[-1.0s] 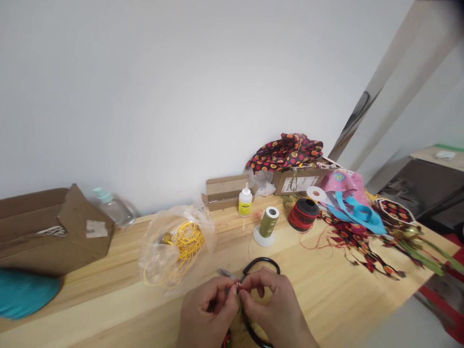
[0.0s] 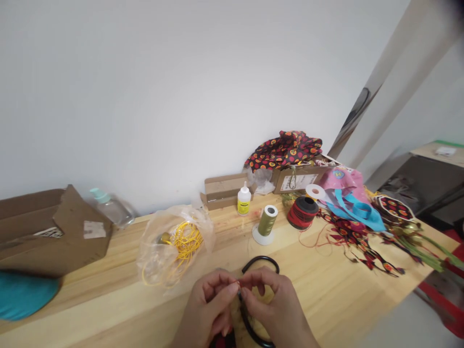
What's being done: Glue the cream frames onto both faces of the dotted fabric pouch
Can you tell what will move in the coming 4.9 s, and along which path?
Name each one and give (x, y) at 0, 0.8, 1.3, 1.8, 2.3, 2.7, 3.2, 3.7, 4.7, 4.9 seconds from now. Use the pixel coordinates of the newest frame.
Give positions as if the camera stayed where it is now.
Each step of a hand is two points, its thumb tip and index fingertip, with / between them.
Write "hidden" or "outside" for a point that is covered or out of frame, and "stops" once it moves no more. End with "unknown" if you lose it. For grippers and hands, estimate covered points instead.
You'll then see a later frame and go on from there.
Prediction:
gold bell with olive tassel: hidden hidden hidden hidden hidden (230, 309) (231, 283) (240, 290) (253, 293) (256, 292)
left hand: (239, 279)/(237, 291) (246, 291)/(242, 303) (248, 290)/(243, 301) (246, 290)/(246, 300) (241, 278)/(242, 288) (232, 301)/(232, 256) (232, 275)/(230, 250) (249, 298)/(240, 256) (254, 306)/(258, 299) (262, 305)/(264, 302)
right hand: (245, 288)/(236, 285) (248, 295)/(245, 295) (245, 293)/(250, 300) (246, 293)/(244, 287) (249, 289)/(247, 298) (244, 297)/(243, 308) (237, 306)/(234, 311) (242, 314)/(237, 318) (257, 312)/(255, 321) (261, 312)/(258, 321)

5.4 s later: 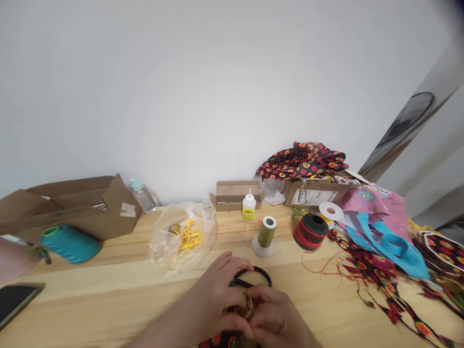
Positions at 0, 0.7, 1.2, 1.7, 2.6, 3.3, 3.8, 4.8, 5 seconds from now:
gold bell with olive tassel: (246, 307) (247, 319) (229, 325) (209, 293) (209, 304) (213, 295) (215, 300) (227, 289) (227, 287)
left hand: (249, 329)/(251, 317) outside/(244, 337) outside/(228, 336) (211, 291)/(205, 289) (222, 283)/(220, 288) (221, 281)/(222, 277) (225, 285)/(224, 282) (222, 281)/(231, 281) (222, 280)/(229, 280)
right hand: (246, 334)/(239, 339) outside outside (221, 315)/(217, 315) (219, 287)/(219, 294) (222, 280)/(223, 288) (220, 288)/(226, 293) (227, 273)/(226, 283) (226, 274)/(226, 284)

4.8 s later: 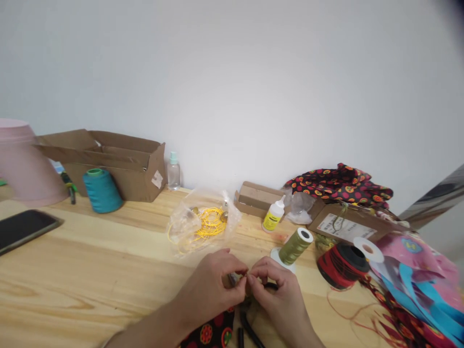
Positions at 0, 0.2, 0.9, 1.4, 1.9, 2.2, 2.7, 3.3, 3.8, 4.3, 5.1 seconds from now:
gold bell with olive tassel: (246, 291) (247, 290) (245, 292) (244, 294) (244, 297) (244, 297) (246, 296) (248, 299) (248, 298) (245, 298) (245, 301)
right hand: (249, 273)/(246, 284) (249, 273)/(246, 285) (251, 273)/(244, 277) (251, 274)/(242, 276) (252, 275)/(242, 275) (250, 273)/(243, 276) (245, 276)/(244, 274) (246, 282)/(246, 279) (247, 276)/(249, 276) (245, 279)/(244, 276) (251, 280)/(244, 282)

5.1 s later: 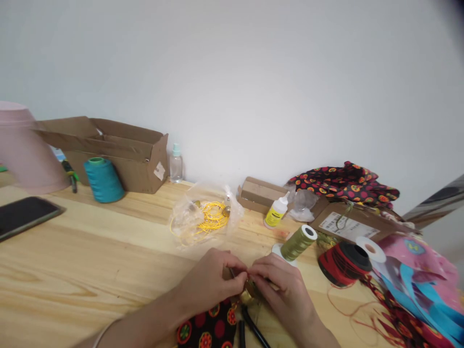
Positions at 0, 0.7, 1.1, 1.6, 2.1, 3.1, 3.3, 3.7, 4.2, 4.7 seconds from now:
left hand: (246, 277)/(254, 282) (248, 275)/(253, 292) (248, 277)/(252, 291) (249, 275)/(255, 284) (247, 274)/(256, 281) (246, 275)/(251, 289) (246, 273)/(251, 284) (246, 273)/(254, 281) (248, 275)/(252, 288) (247, 277)/(255, 282)
right hand: (254, 275)/(246, 276) (253, 275)/(246, 276) (252, 275)/(249, 278) (251, 274)/(247, 275) (247, 273)/(244, 272) (248, 271)/(251, 269) (247, 273)/(250, 269) (248, 273)/(250, 268) (247, 274)/(251, 272) (248, 274)/(251, 276)

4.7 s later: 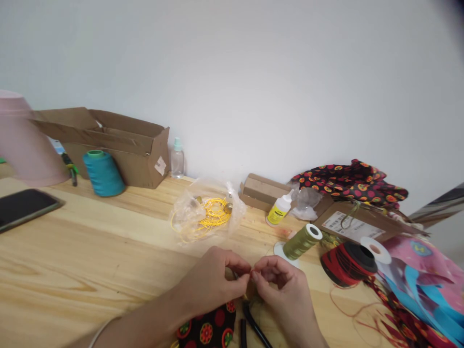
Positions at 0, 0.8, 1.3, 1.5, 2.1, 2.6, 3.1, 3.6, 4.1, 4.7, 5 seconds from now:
left hand: (249, 275)/(257, 281) (251, 275)/(251, 284) (251, 275)/(254, 287) (250, 274)/(255, 287) (249, 274)/(257, 288) (250, 271)/(256, 289) (250, 274)/(255, 292) (251, 275)/(255, 292) (251, 272)/(257, 289) (251, 272)/(258, 291) (249, 273)/(255, 289)
right hand: (251, 273)/(253, 275) (250, 269)/(255, 265) (249, 269)/(253, 266) (249, 269)/(252, 264) (250, 268)/(254, 263) (251, 268)/(253, 264) (252, 268)/(253, 266) (252, 266)/(253, 264) (252, 267)/(252, 264) (252, 268)/(252, 265) (253, 270)/(251, 269)

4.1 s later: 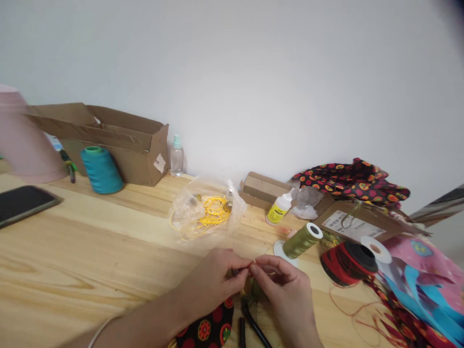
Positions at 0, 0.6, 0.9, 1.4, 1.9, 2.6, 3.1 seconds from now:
gold bell with olive tassel: (252, 287) (251, 287) (251, 289) (253, 291) (256, 292) (265, 294) (263, 295)
left hand: (250, 271)/(256, 288) (250, 271)/(257, 290) (248, 272)/(254, 288) (246, 274)/(251, 289) (250, 277)/(258, 282) (251, 278)/(260, 268) (249, 279)/(249, 276)
right hand: (251, 266)/(252, 263) (251, 266)/(252, 264) (253, 269)/(251, 268) (257, 272)/(254, 272) (259, 270)/(258, 271) (258, 267)/(257, 249) (258, 273)/(262, 246)

